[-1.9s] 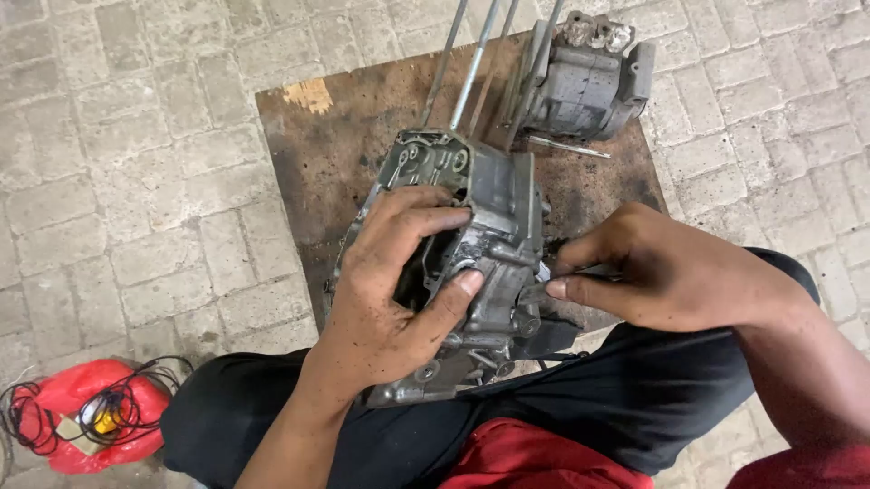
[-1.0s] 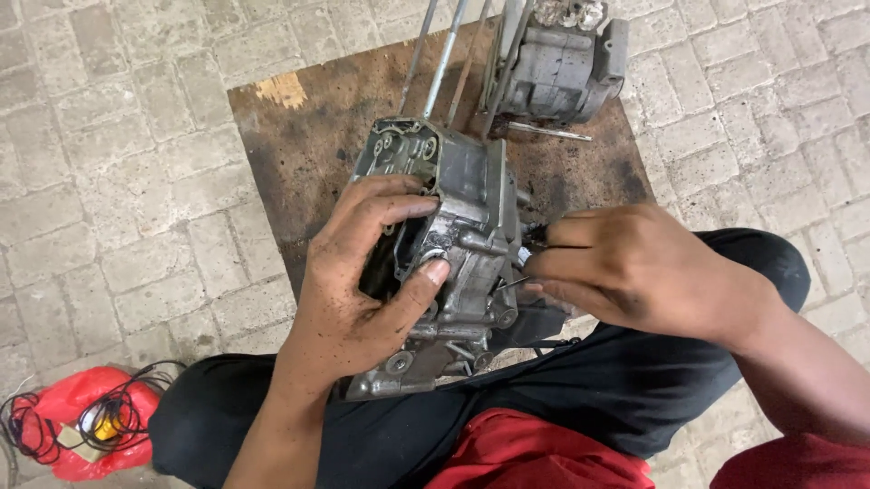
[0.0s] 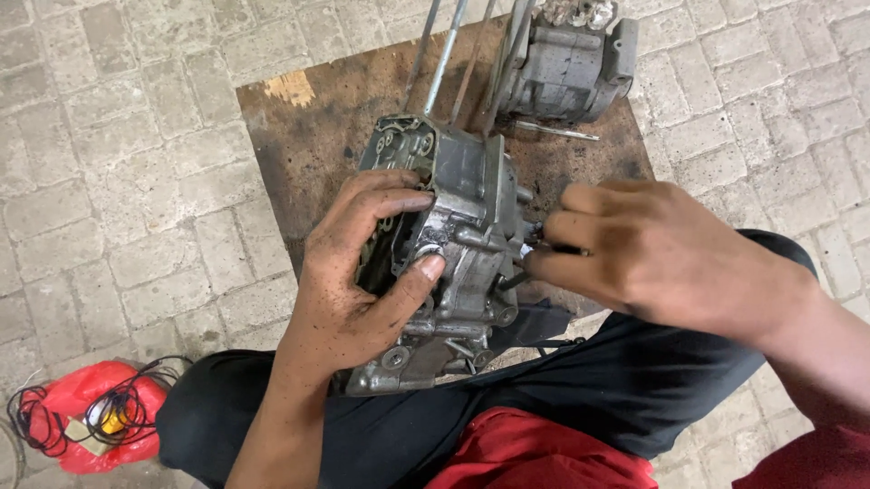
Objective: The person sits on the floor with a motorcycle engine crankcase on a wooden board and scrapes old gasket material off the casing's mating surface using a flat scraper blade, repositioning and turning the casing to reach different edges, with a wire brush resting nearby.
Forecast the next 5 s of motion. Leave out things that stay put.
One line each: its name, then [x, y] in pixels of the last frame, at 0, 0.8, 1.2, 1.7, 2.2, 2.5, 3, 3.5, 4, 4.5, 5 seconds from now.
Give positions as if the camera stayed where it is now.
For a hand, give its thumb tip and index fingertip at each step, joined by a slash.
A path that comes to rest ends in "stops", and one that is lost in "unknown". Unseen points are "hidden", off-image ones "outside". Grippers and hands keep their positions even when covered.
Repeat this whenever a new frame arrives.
grey engine crankcase with long studs: [435, 253] [431, 252] [428, 255] [425, 255] [425, 257] [423, 257] [410, 255] [397, 244] [400, 255] [416, 256] [436, 258]
flat scraper blade: [517, 280] [519, 275] [519, 284] [519, 284] [516, 284] [514, 283] [519, 277] [469, 290] [460, 273] [459, 326] [426, 350]
left hand: [439, 265]/[433, 205] [428, 262]/[422, 202] [425, 260]/[418, 204] [419, 259]/[410, 200] [420, 261]/[411, 202] [412, 256]/[404, 200] [381, 248]/[372, 194] [338, 229]/[334, 173] [349, 238]/[346, 184] [383, 245]/[381, 191] [412, 253]/[413, 199]
right hand: [549, 269]/[559, 271] [559, 248]/[553, 253] [560, 281]/[543, 255] [564, 279]/[542, 266] [559, 285]/[527, 263] [557, 292]/[524, 268] [542, 274]/[535, 260] [494, 301]/[483, 280] [473, 289]/[487, 297] [485, 352]/[456, 328] [442, 370]/[425, 347]

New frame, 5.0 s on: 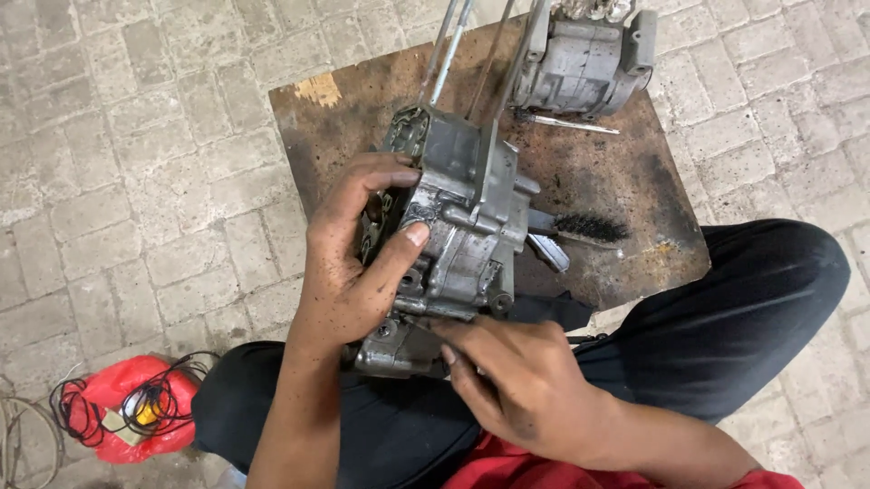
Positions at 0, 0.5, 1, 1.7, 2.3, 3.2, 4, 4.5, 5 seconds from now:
flat scraper blade: [438, 334] [437, 335] [432, 329] [428, 335] [425, 335] [424, 348] [430, 335] hidden hidden
right hand: [453, 354]/[436, 331] [457, 365]/[444, 343] [464, 355]/[445, 329] [456, 361]/[437, 334] [452, 364]/[434, 338] [458, 369]/[433, 331] [467, 348]/[436, 322] [465, 341]/[444, 320] [449, 326]/[433, 315]

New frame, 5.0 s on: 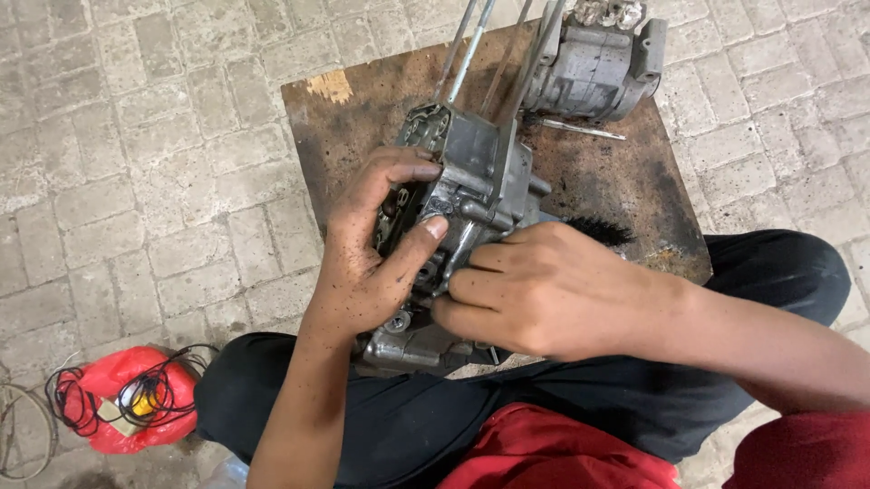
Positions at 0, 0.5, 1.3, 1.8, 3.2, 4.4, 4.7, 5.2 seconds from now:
grey engine crankcase with long studs: [455, 235] [453, 236] [447, 256] [419, 247] [387, 200] [413, 203] [420, 195] [421, 196]
flat scraper blade: hidden hidden [485, 328] [535, 296] [513, 208] [529, 248] [467, 292] [461, 316]
left hand: [438, 229]/[441, 177] [436, 229]/[438, 175] [426, 223]/[417, 162] [362, 202]/[370, 174] [322, 181]/[309, 155] [354, 209]/[366, 208] [367, 219]/[371, 208] [380, 230]/[376, 217]
right hand: [466, 312]/[450, 301] [468, 307]/[476, 304] [500, 344]/[491, 335] [540, 309]/[537, 303] [520, 203]/[531, 244] [544, 241]/[523, 253] [482, 309]/[476, 299] [470, 338]/[461, 285]

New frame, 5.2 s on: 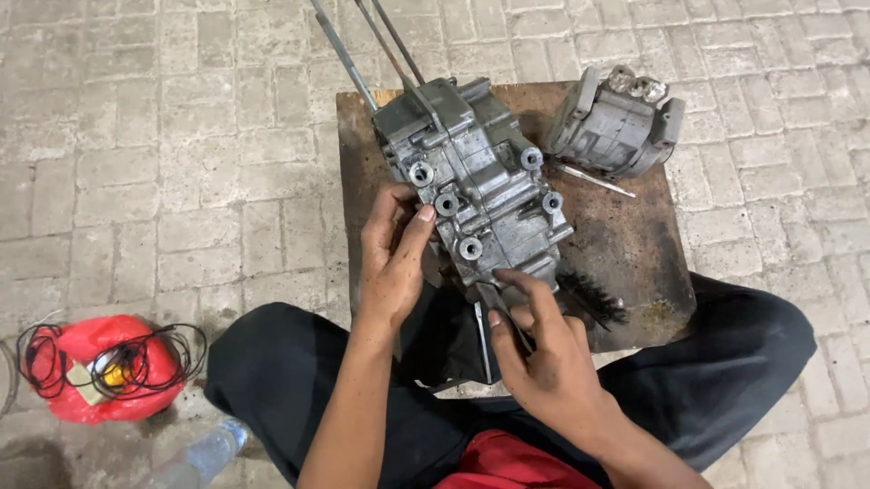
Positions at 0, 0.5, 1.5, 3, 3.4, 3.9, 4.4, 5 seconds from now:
flat scraper blade: [493, 300] [493, 297] [488, 295] [513, 250] [529, 223] [477, 211] [489, 226] [471, 233]
left hand: [430, 214]/[428, 203] [431, 216]/[428, 207] [429, 216]/[427, 206] [430, 222]/[427, 211] [429, 226]/[425, 215] stops
right hand: [498, 323]/[499, 271] [490, 314]/[494, 282] [487, 309]/[491, 294] [518, 267]/[517, 250] [543, 241]/[540, 224] [498, 235]/[485, 205] [508, 249]/[501, 227] [497, 242]/[486, 230]

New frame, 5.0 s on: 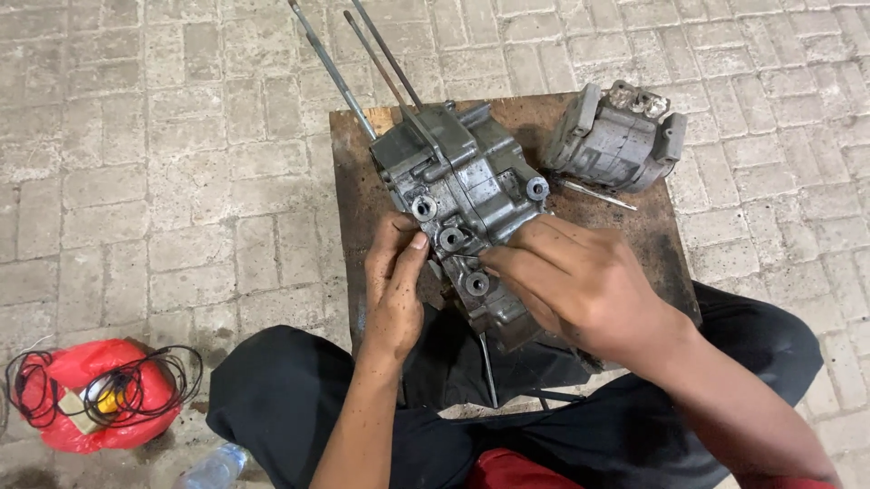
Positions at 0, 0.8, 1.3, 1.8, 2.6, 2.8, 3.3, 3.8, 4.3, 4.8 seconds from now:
flat scraper blade: [474, 258] [453, 188] [446, 199] [446, 192] [447, 194] [450, 198] [491, 170] [487, 168] [461, 168] [436, 168]
right hand: [500, 267]/[489, 255] [468, 195]/[474, 184] [463, 203]/[466, 194] [464, 199]/[470, 191] [464, 202]/[467, 192] [465, 204]/[467, 195] [508, 178]/[513, 168] [505, 168]/[500, 160] [486, 138]/[473, 162] [459, 155]/[466, 167]

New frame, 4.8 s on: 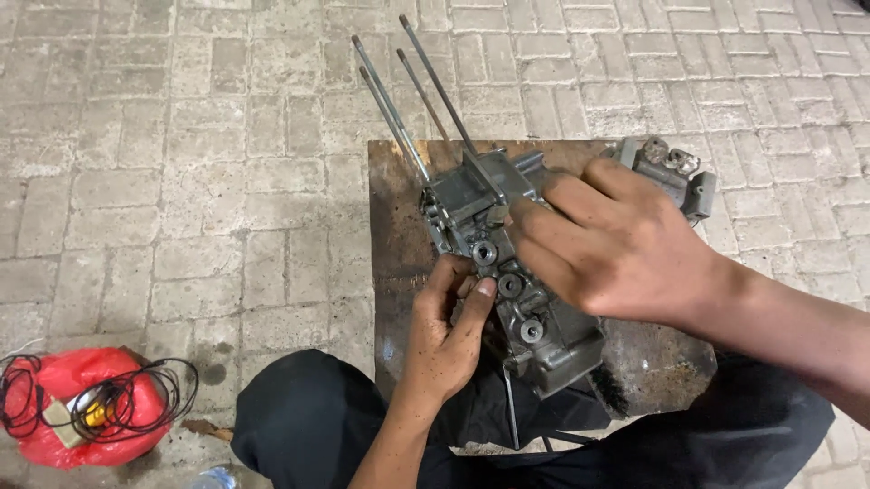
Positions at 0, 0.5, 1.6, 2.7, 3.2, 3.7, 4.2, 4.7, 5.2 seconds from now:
grey engine crankcase with long studs: [517, 269] [522, 272] [643, 309] [543, 268] stops
flat scraper blade: [500, 215] [608, 295] [684, 291] [569, 218] [569, 217] [577, 215] [570, 218] [569, 223] [569, 227]
left hand: [488, 287]/[485, 288] [473, 285]/[457, 255] [642, 261]/[595, 280] [534, 226]/[531, 208] [536, 235]/[532, 216] [536, 235]/[532, 213] [531, 238]/[534, 213] [527, 241]/[539, 217] [521, 240]/[536, 220]
right hand: [525, 205]/[530, 217] [619, 312]/[648, 318] [682, 294]/[686, 291] [587, 221]/[564, 220] [586, 227]/[584, 232] [593, 232]/[593, 225] [598, 226]/[588, 225] [601, 222]/[587, 227] [600, 231]/[591, 230]

